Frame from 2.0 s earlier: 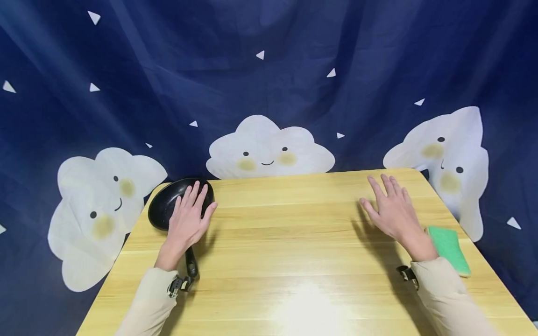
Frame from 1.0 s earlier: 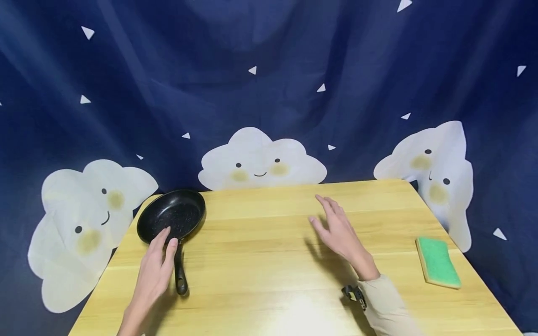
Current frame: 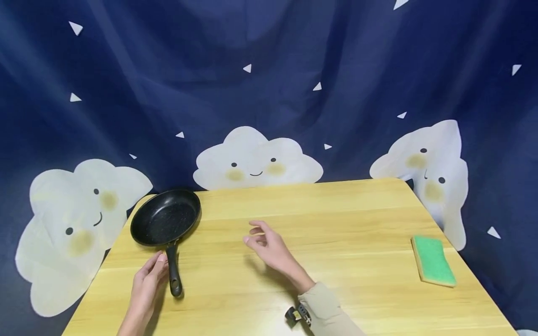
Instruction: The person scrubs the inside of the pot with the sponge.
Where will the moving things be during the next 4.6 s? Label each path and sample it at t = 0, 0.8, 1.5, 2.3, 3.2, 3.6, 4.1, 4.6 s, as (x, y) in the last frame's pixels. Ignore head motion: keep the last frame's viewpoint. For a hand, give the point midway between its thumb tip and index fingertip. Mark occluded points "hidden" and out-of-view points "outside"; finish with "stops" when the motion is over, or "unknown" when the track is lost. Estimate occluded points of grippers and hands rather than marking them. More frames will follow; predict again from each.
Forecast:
black frying pan: (166, 217) (166, 217) (168, 217) (170, 216) (197, 210) (209, 209) (225, 209) (240, 209)
left hand: (158, 254) (166, 255) (171, 254) (169, 255) (196, 254) (208, 255) (226, 255) (243, 255)
right hand: (244, 232) (193, 271) (174, 280) (172, 283) (196, 283) (209, 285) (226, 285) (242, 287)

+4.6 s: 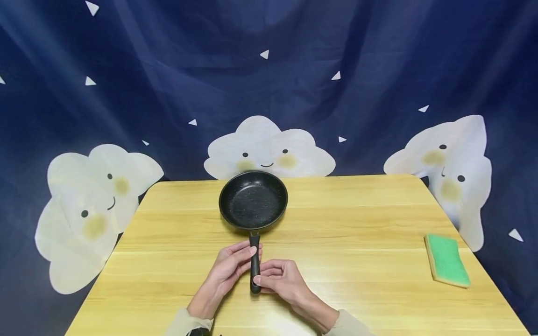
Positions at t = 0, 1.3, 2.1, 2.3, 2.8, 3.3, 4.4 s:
black frying pan: (253, 201) (287, 205) stops
left hand: (253, 246) (287, 250) (289, 252) stops
right hand: (252, 277) (285, 280) (292, 280) (302, 276) (331, 257) (371, 242) (437, 240)

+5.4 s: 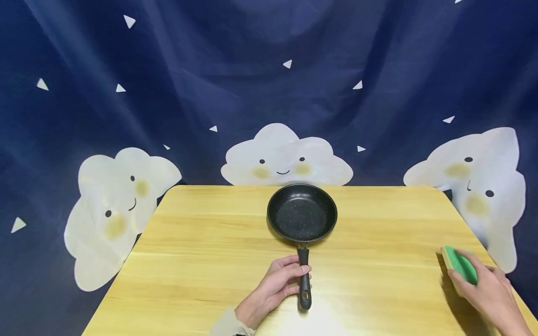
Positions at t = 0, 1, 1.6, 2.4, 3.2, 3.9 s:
green and yellow sponge: (461, 268) (397, 236) (364, 226) (323, 214) (313, 221) (312, 224)
right hand: (458, 261) (392, 231) (360, 224) (322, 216) (311, 224) (310, 226)

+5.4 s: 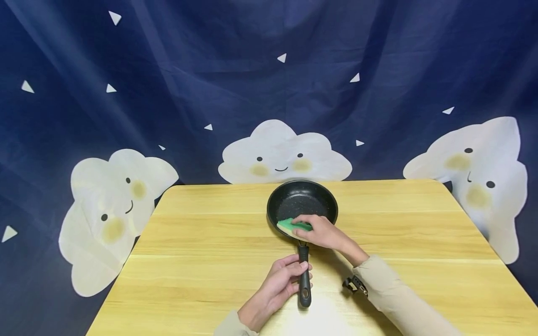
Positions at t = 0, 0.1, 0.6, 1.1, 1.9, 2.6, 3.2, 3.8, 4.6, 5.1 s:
green and yellow sponge: (295, 229) (293, 229) (285, 225) (281, 221) (279, 213) (282, 205) (286, 197) (294, 195) (304, 195) (307, 197)
right hand: (291, 228) (290, 227) (280, 222) (275, 217) (273, 209) (277, 200) (282, 199) (291, 198) (301, 199) (305, 200)

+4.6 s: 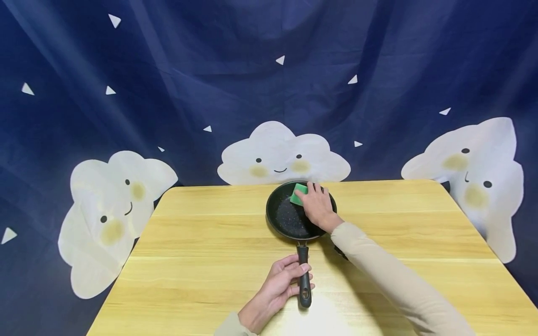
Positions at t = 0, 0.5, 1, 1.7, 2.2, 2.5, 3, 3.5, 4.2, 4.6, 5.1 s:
green and yellow sponge: (303, 196) (306, 197) (309, 199) (309, 203) (310, 206) (309, 207) (309, 211) (308, 214) (306, 216) (304, 218) (302, 219)
right hand: (300, 199) (304, 201) (306, 202) (307, 204) (308, 208) (308, 209) (309, 213) (309, 216) (306, 220) (303, 223) (300, 225)

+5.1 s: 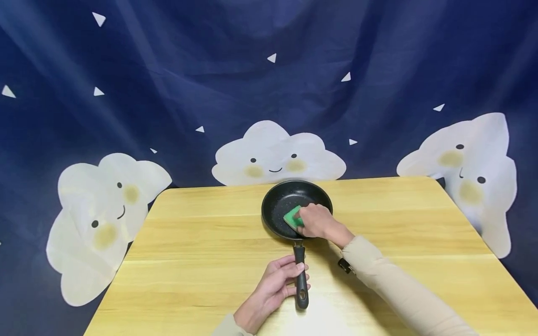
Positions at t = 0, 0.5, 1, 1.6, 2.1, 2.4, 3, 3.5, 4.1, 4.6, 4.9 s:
green and yellow sponge: (298, 219) (293, 222) (287, 223) (281, 224) (278, 222) (276, 220) (274, 217) (274, 213) (273, 209) (275, 203) (277, 200)
right hand: (296, 225) (291, 226) (285, 225) (277, 223) (273, 220) (270, 216) (268, 212) (268, 208) (268, 204) (271, 200) (274, 198)

